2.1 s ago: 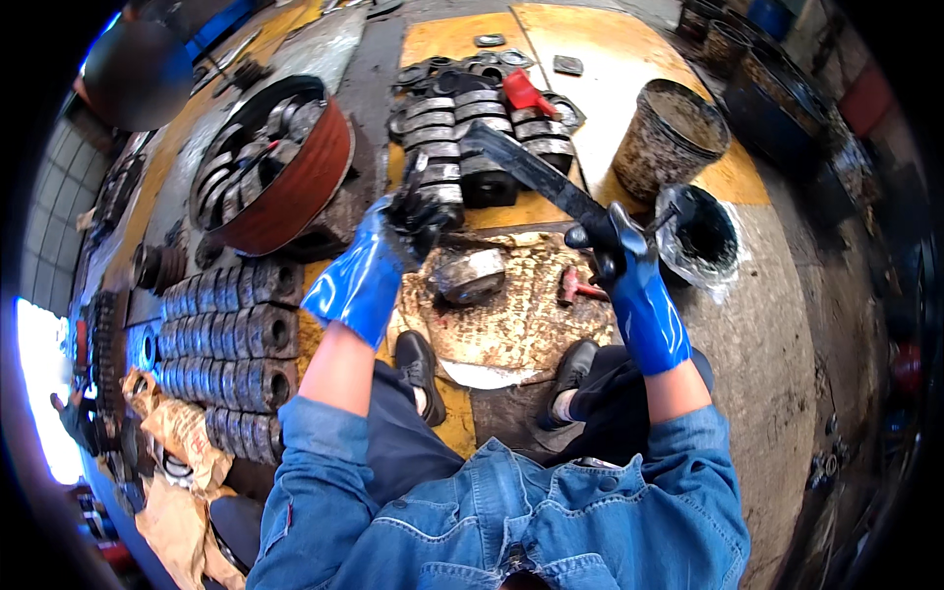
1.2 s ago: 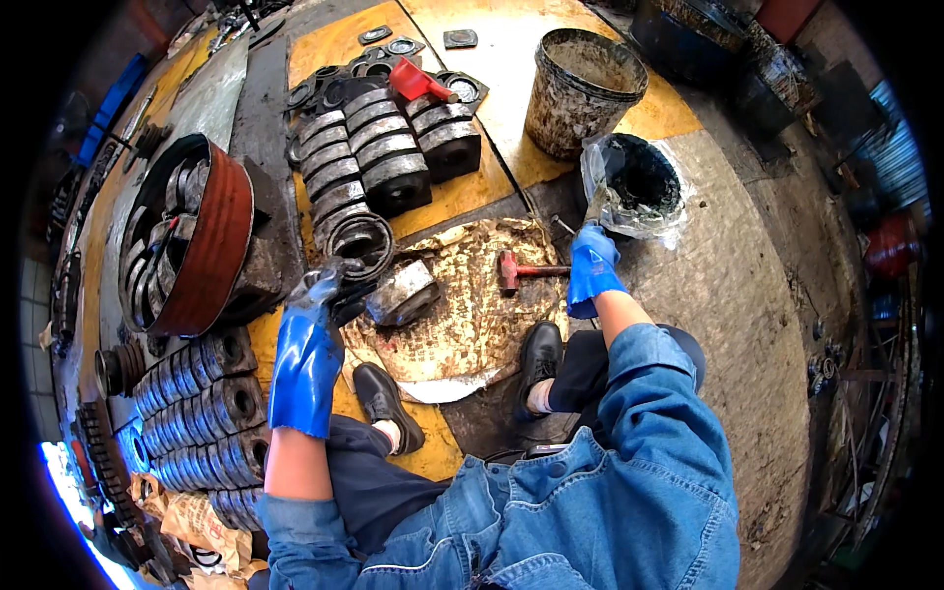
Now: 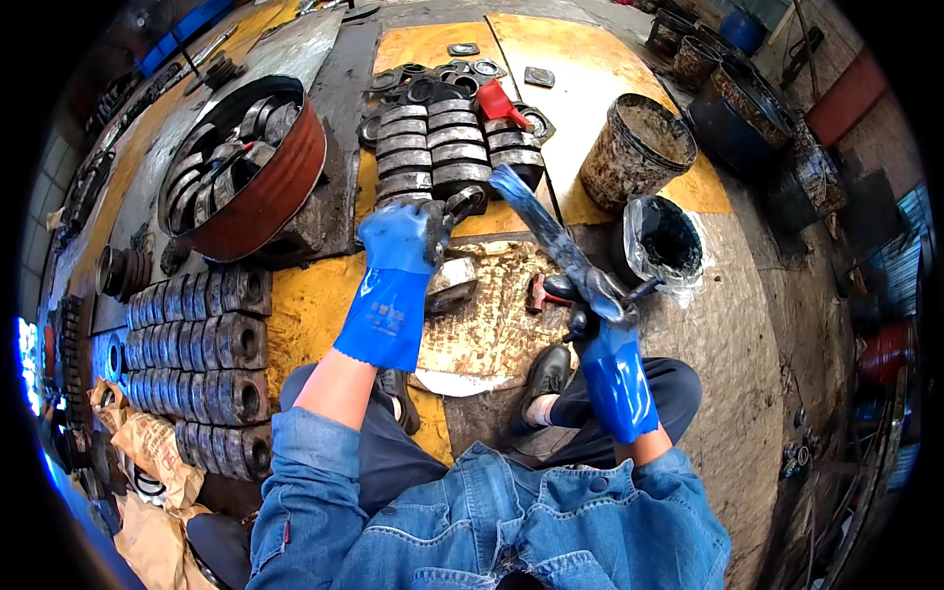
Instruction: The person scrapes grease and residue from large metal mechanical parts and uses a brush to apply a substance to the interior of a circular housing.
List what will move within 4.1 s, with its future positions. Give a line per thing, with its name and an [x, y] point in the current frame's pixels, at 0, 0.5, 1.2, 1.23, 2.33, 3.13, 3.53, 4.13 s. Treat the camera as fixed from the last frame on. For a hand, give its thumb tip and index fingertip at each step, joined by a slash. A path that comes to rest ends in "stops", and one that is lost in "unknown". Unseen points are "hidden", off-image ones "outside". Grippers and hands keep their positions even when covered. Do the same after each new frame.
flat metal scraper with T-handle: hidden hidden [526, 263] [526, 261] [656, 245] [601, 224] [430, 231] [425, 247]
round metal bearing ring: [463, 205] [442, 226] [467, 222] [468, 218] hidden hidden hidden hidden
left hand: [436, 225]/[435, 215] [427, 243]/[423, 223] [446, 239]/[450, 224] [448, 241]/[453, 227] [487, 238]/[467, 213] [406, 174]/[455, 181] [395, 167]/[435, 161] [356, 179]/[420, 165]

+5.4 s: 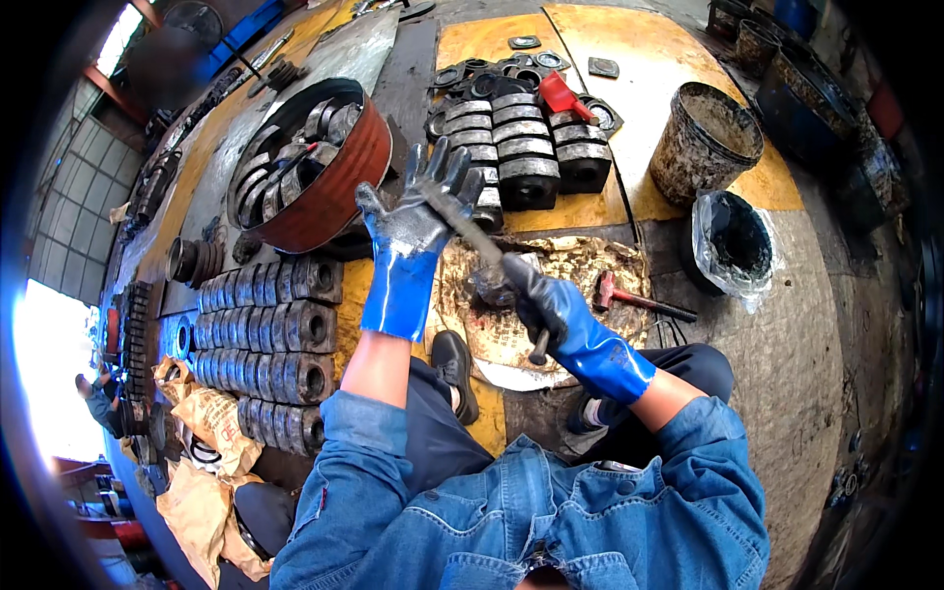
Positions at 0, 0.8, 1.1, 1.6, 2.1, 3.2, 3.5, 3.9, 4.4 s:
flat metal scraper with T-handle: [472, 236] [475, 249] [488, 225] [480, 230] [477, 245] [520, 214] [476, 245] [529, 197] [557, 180]
left hand: [353, 185]/[422, 142] [409, 179]/[478, 164] [425, 183]/[492, 171] [400, 173]/[492, 154] [413, 178]/[464, 170] [452, 190]/[433, 157] [460, 184]/[472, 167] [506, 247]/[485, 182] [499, 222]/[499, 181]
right hand: [521, 296]/[508, 273] [567, 306]/[538, 280] [559, 295]/[546, 275] [564, 262]/[539, 273] [558, 311]/[549, 292] [583, 262]/[562, 246] [560, 291]/[542, 268] [583, 283]/[573, 237] [607, 219]/[592, 205]

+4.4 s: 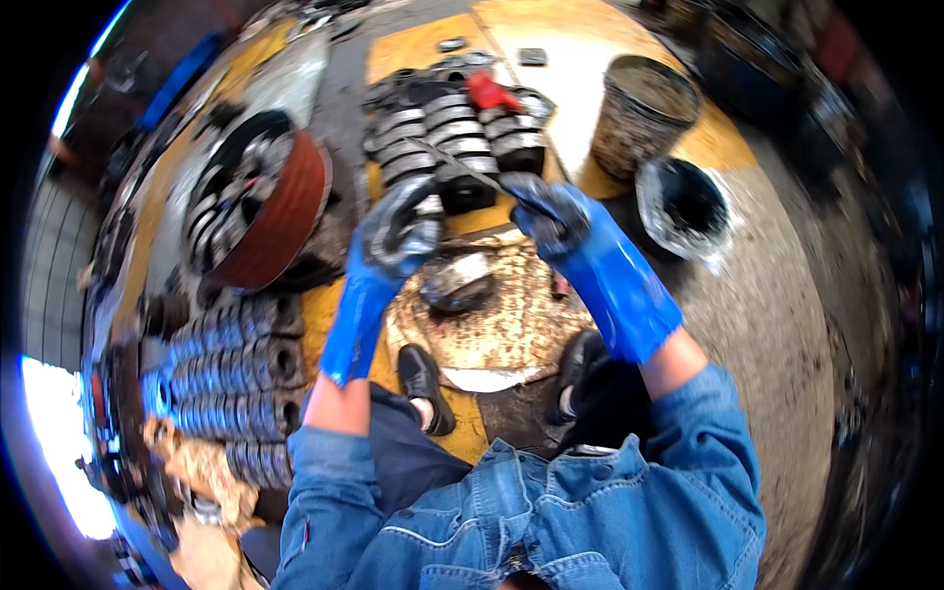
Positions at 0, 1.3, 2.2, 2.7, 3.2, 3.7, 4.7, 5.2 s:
flat metal scraper with T-handle: [479, 176] [688, 278] [530, 236] [421, 265] [459, 246] [464, 238] [485, 239] [422, 251]
square metal housing block with round bore: [457, 280] [457, 280] [457, 280] [456, 303] [467, 280] [453, 278] [455, 287] [455, 287]
left hand: [428, 228]/[422, 188] [431, 237]/[436, 218] [440, 304]/[455, 315] [439, 291]/[466, 295] [444, 296]/[456, 296] [425, 273]/[430, 279] [459, 237]/[479, 253] [390, 249]/[391, 261]
right hand: [537, 206]/[519, 195] [702, 298]/[688, 297] [561, 239]/[551, 245] [448, 271]/[444, 268] [475, 261]/[474, 257] [474, 253]/[470, 248] [586, 282]/[596, 274] [645, 318]/[652, 314]

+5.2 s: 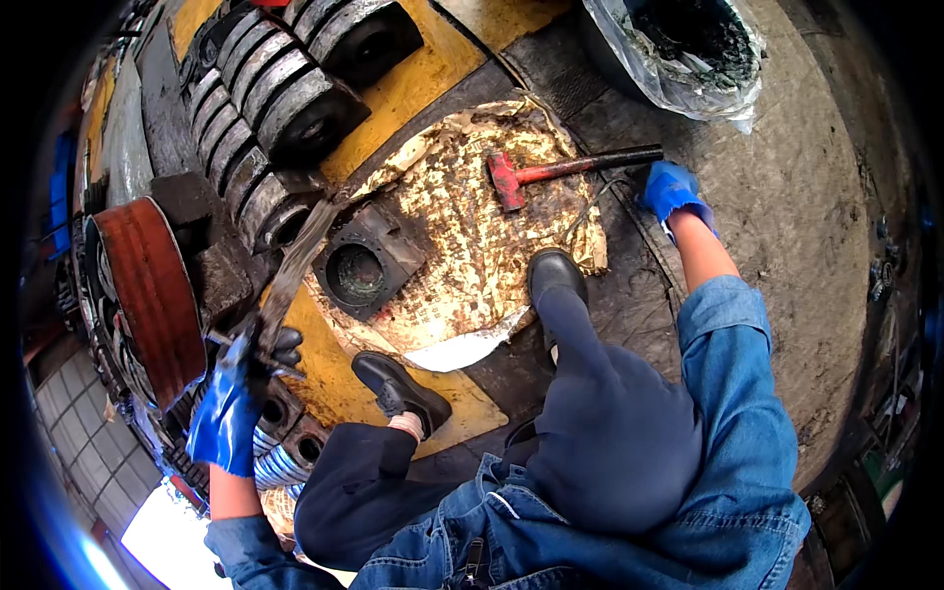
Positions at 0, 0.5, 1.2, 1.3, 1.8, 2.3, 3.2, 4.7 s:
flat metal scraper with T-handle: [291, 276] [269, 313] [281, 315] [277, 312] [289, 309] [290, 297] stops
bent wire rod with loop handle: [627, 206] [627, 206] [627, 206] [627, 206] [626, 199] [637, 187] [441, 177] [426, 192]
left hand: [249, 319]/[267, 316] [246, 355]/[258, 345] [265, 341]/[271, 340] [259, 340]/[263, 337] [271, 333]/[274, 333] [270, 316]/[272, 322] [267, 308]/[269, 309] [265, 303]/[267, 303]
right hand: [649, 187]/[657, 178] [648, 217]/[665, 208] [646, 208]/[667, 205] [649, 208]/[667, 210] [651, 213]/[663, 209] [681, 204]/[663, 212] [475, 189]/[470, 191] [456, 198]/[452, 203]

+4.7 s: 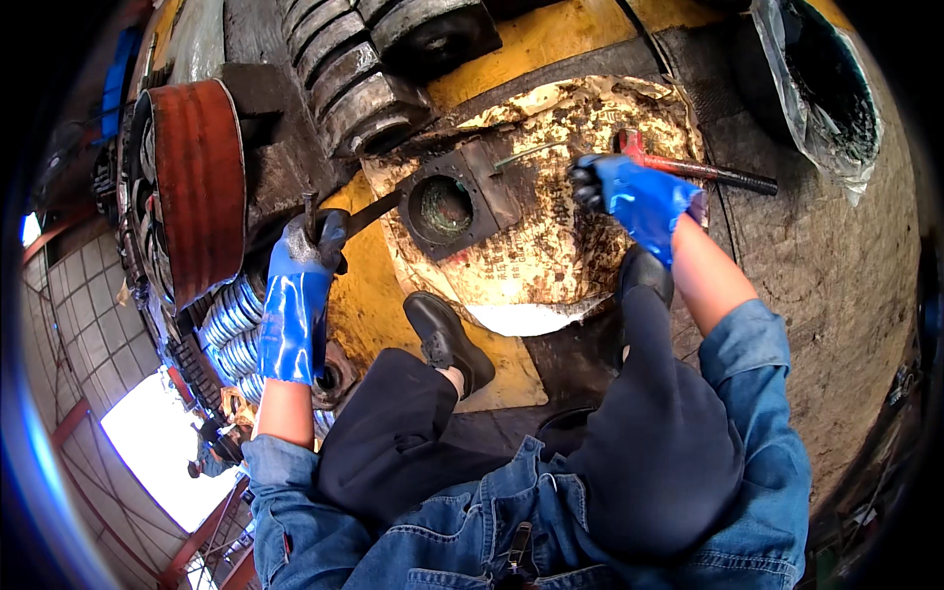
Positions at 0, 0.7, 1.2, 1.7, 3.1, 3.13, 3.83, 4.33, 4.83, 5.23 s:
flat metal scraper with T-handle: [366, 217] [366, 217] [369, 215] [368, 217] [372, 219] [372, 219] [593, 93] [579, 183] [544, 193] [533, 174]
bent wire rod with loop handle: [549, 146] [582, 161] [510, 197] [514, 192] [627, 112] stops
left hand: [340, 216]/[339, 217] [338, 220]/[336, 218] [345, 215]/[340, 217] [341, 215]/[336, 217] [342, 222]/[340, 224] [340, 221]/[341, 222] [607, 181]/[604, 148] [412, 230]/[417, 241] [419, 233]/[429, 239] [414, 238]/[427, 241]
right hand: [573, 163]/[568, 166] [629, 178]/[621, 181] [535, 207]/[528, 215] [549, 207]/[540, 214] [684, 121]/[704, 123] [689, 118]/[709, 117] [638, 137]/[616, 107] [625, 208]/[620, 190] [558, 208]/[569, 202] [557, 185]/[565, 169]

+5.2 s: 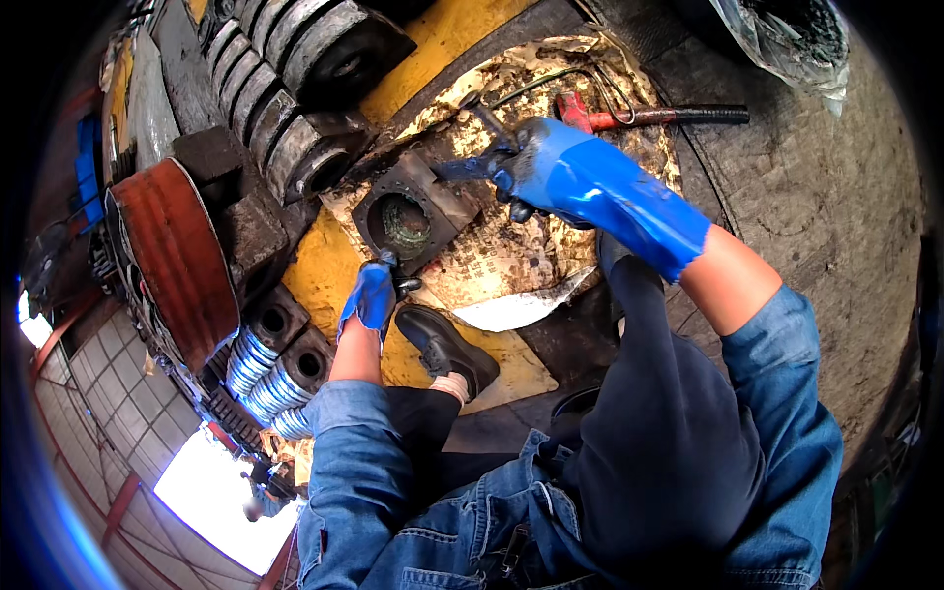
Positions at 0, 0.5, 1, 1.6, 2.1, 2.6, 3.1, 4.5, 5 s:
flat metal scraper with T-handle: [469, 168] [498, 80] [752, 50] [503, 171] [463, 167] [465, 164] [460, 170] [458, 135] [465, 135]
right hand: [494, 174]/[505, 152] [559, 96]/[549, 92] [775, 100]/[743, 74] [556, 177]/[547, 164] [518, 158]/[505, 149] [495, 143]/[493, 136] [492, 162]/[498, 154] [486, 138]/[493, 131] [497, 127]/[506, 128]

